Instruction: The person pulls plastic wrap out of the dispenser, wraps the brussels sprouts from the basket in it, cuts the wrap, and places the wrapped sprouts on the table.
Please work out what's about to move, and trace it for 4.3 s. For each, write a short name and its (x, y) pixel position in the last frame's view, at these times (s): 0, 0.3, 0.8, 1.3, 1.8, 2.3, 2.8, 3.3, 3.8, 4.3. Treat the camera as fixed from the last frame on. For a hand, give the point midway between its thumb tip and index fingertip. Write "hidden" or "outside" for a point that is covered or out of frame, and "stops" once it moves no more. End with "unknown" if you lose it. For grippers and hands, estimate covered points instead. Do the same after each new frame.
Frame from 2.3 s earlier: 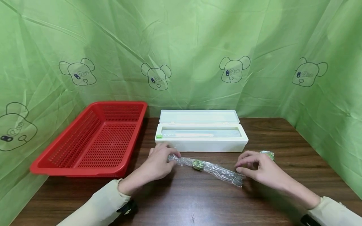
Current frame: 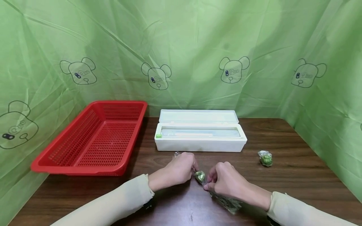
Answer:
left hand: (193, 173) (193, 174) (193, 176) (192, 176) (195, 169) (199, 175) (198, 170) (197, 178) (202, 181) (201, 178)
right hand: (206, 189) (214, 184) (216, 197) (206, 177) (205, 173) (203, 178) (201, 174) (198, 166) (198, 165) (199, 170)

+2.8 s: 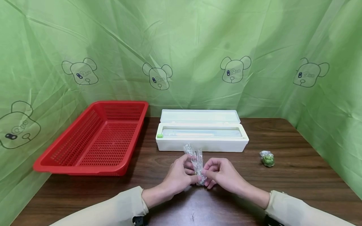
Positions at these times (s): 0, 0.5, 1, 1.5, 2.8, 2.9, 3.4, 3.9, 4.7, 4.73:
left hand: (199, 170) (198, 178) (203, 182) (202, 179) (198, 182) (197, 185) (199, 194) (197, 189) (197, 177) (197, 177)
right hand: (202, 174) (199, 167) (199, 166) (200, 170) (205, 189) (205, 190) (202, 188) (202, 180) stops

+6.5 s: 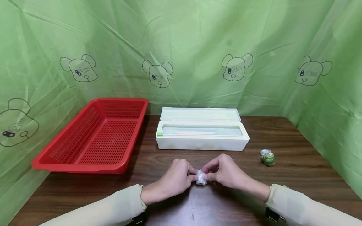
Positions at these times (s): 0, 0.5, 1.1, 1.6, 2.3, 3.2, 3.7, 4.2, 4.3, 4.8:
brussels sprout in plastic wrap: (201, 178) (200, 178) (197, 170) (196, 173) (196, 177) stops
left hand: (199, 177) (196, 177) (196, 172) (196, 176) (197, 180) (210, 166) (235, 164) (251, 163) (252, 163) (257, 165)
right hand: (201, 177) (202, 176) (201, 170) (197, 174) (197, 179) (217, 169) (241, 165) (263, 160) (266, 160) (272, 158)

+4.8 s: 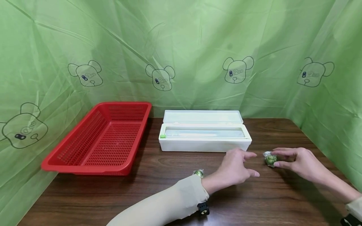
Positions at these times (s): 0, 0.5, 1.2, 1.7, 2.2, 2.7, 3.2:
brussels sprout in plastic wrap: (270, 160) (270, 156) (260, 160) (236, 167) (215, 174) stops
left hand: (259, 166) (259, 167) (251, 163) (229, 157) (208, 165) (209, 170) (207, 168)
right hand: (275, 159) (272, 158) (261, 161) (236, 170) (215, 176) stops

